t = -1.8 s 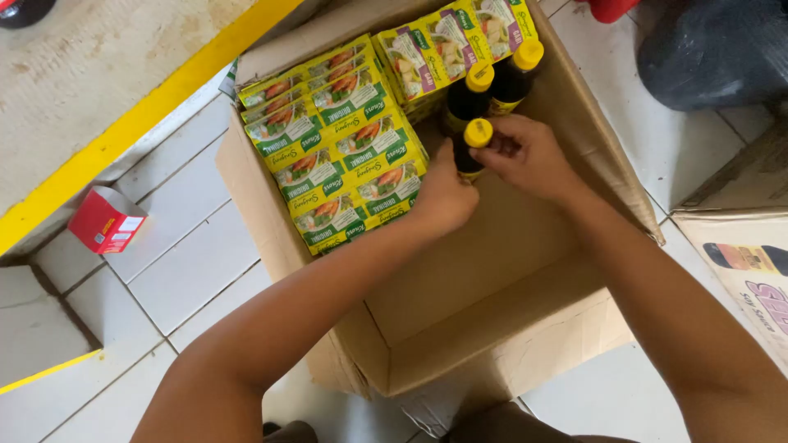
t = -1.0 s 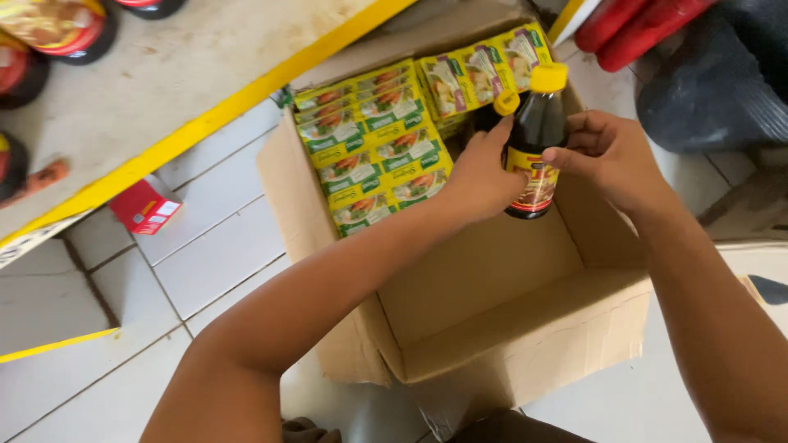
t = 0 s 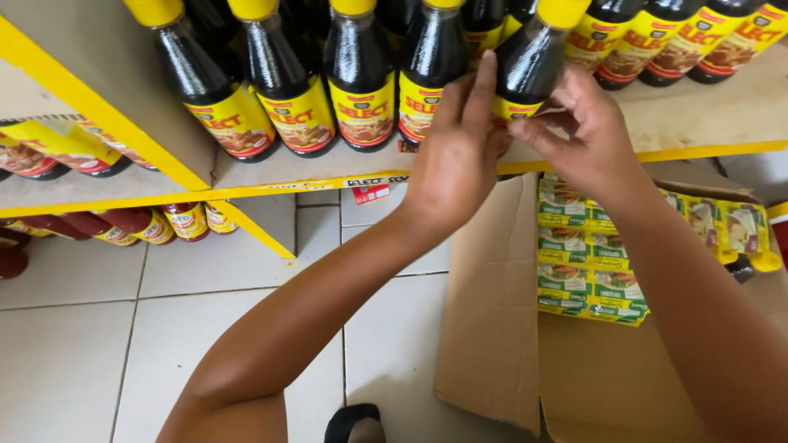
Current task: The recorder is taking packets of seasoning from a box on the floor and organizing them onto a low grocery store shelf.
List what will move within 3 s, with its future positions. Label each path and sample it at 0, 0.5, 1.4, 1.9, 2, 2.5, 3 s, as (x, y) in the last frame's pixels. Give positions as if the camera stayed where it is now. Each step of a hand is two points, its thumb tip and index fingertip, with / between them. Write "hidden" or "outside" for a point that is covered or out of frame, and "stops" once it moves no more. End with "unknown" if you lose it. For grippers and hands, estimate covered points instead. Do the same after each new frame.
dark soy sauce bottle with yellow cap: (527, 70) (506, 60) (467, 75) stops
dark soy sauce bottle with yellow cap: (697, 275) (697, 275) (697, 275) (679, 275) (680, 279) (698, 300) (784, 221)
left hand: (502, 132)/(485, 52) (495, 165)/(478, 104) (669, 299)/(667, 261) (665, 291)/(654, 264) (663, 298)/(652, 266) (684, 309)/(675, 278) (753, 251)/(751, 195)
right hand: (515, 125)/(530, 71) (496, 119)/(510, 93) (682, 312)/(686, 303) (650, 315)/(659, 297) (652, 312)/(666, 297) (671, 321)/(681, 303) (755, 258)/(762, 235)

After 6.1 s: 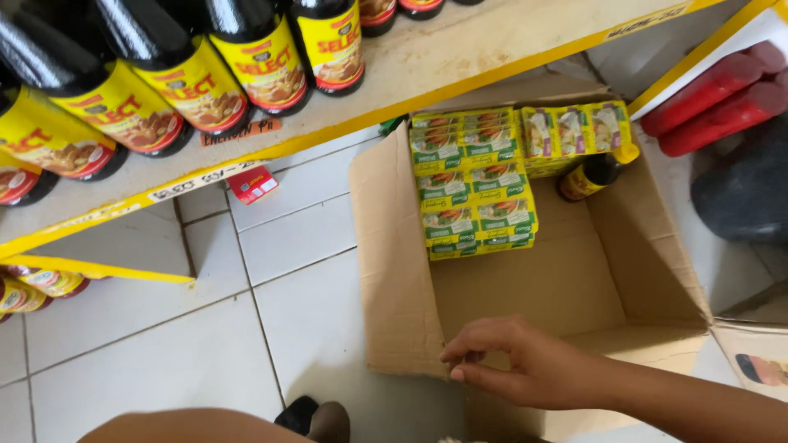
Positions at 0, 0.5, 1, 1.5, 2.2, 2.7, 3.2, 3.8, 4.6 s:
dark soy sauce bottle with yellow cap: (595, 175) (595, 175) (595, 175) (595, 175) (595, 192) (693, 136) outside outside outside
right hand: (458, 379)/(447, 365) (461, 351)/(451, 340) (503, 280)/(498, 274) (566, 236)/(576, 222) (565, 220)/(576, 203) (633, 196)/(637, 169) (484, 81)/(481, 33) (402, 92)/(408, 34) (523, 156)/(540, 125)

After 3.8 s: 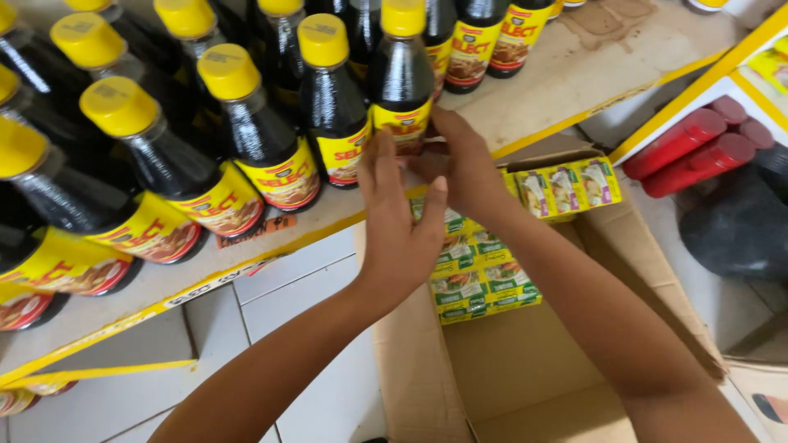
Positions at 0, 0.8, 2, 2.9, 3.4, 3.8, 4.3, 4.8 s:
dark soy sauce bottle with yellow cap: (401, 81) (393, 97) stops
stack of yellow-green Knorr seasoning packets: (478, 265) (478, 265) (459, 239) (465, 236) (470, 242) (477, 250) (490, 254) (503, 252)
left hand: (441, 185)/(388, 130) (500, 281)/(491, 274) (450, 283)/(456, 298) (441, 274)/(445, 292) (453, 257)/(455, 257) (448, 252)/(451, 251) (460, 245)/(445, 225) (462, 259)/(468, 259)
right hand: (414, 162)/(417, 112) (524, 207)/(537, 178) (513, 262)/(527, 278) (516, 245)/(514, 262) (519, 247)/(507, 253) (526, 270)/(511, 260) (539, 281)/(525, 252) (554, 276)/(538, 257)

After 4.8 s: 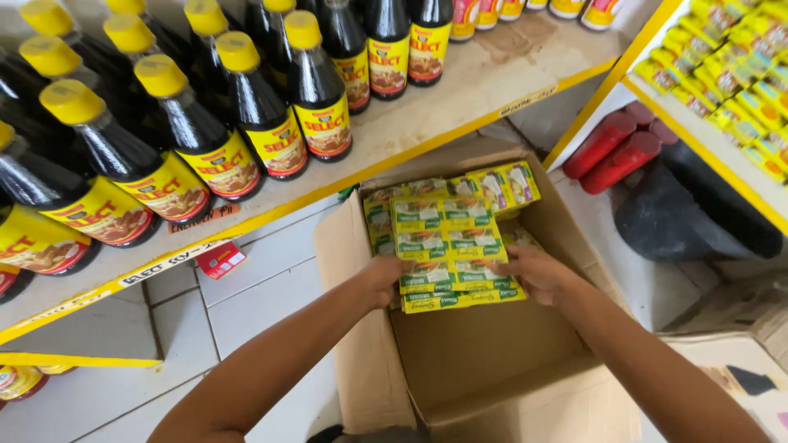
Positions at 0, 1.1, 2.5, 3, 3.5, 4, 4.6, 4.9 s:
stack of yellow-green Knorr seasoning packets: (451, 250) (570, 278) outside outside outside hidden hidden hidden
left hand: (415, 259)/(423, 259) (521, 275)/(520, 254) outside unknown
right hand: (492, 265)/(481, 251) (637, 332)/(608, 293) outside outside unknown

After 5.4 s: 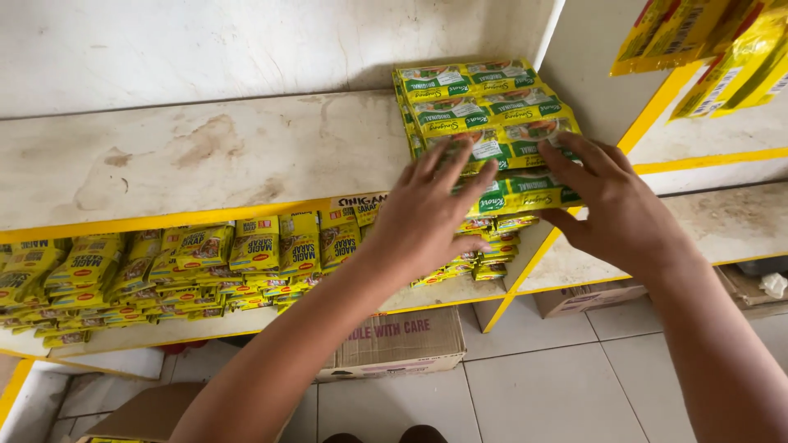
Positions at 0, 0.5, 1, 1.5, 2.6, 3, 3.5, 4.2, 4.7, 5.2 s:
stack of yellow-green Knorr seasoning packets: (490, 133) (493, 131) (480, 135) (502, 166) stops
left hand: (482, 235)/(488, 164) (459, 189)/(494, 147) (478, 233)/(477, 158) (312, 397)/(265, 367) outside outside outside outside outside outside
right hand: (543, 216)/(543, 147) (561, 196)/(539, 138) (546, 205)/(539, 139) (464, 293)/(462, 264) outside outside outside outside outside outside/(301, 404)

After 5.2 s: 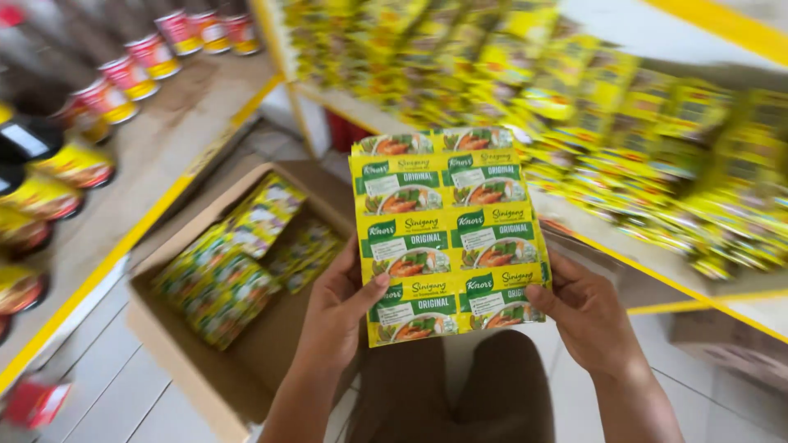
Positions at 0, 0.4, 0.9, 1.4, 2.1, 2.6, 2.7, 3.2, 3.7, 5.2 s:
stack of yellow-green Knorr seasoning packets: (448, 236) outside outside outside outside outside outside outside outside hidden
sheet of yellow-green Knorr seasoning packets: hidden hidden hidden outside outside (707, 314) (655, 329) outside outside (463, 269)
left hand: (390, 278)/(383, 228) (660, 203)/(653, 125) outside outside outside outside outside outside outside (394, 258)/(432, 246)
right hand: (529, 292)/(522, 248) outside outside outside outside (735, 342)/(739, 309) (699, 343)/(700, 303) outside outside (526, 257)/(542, 232)

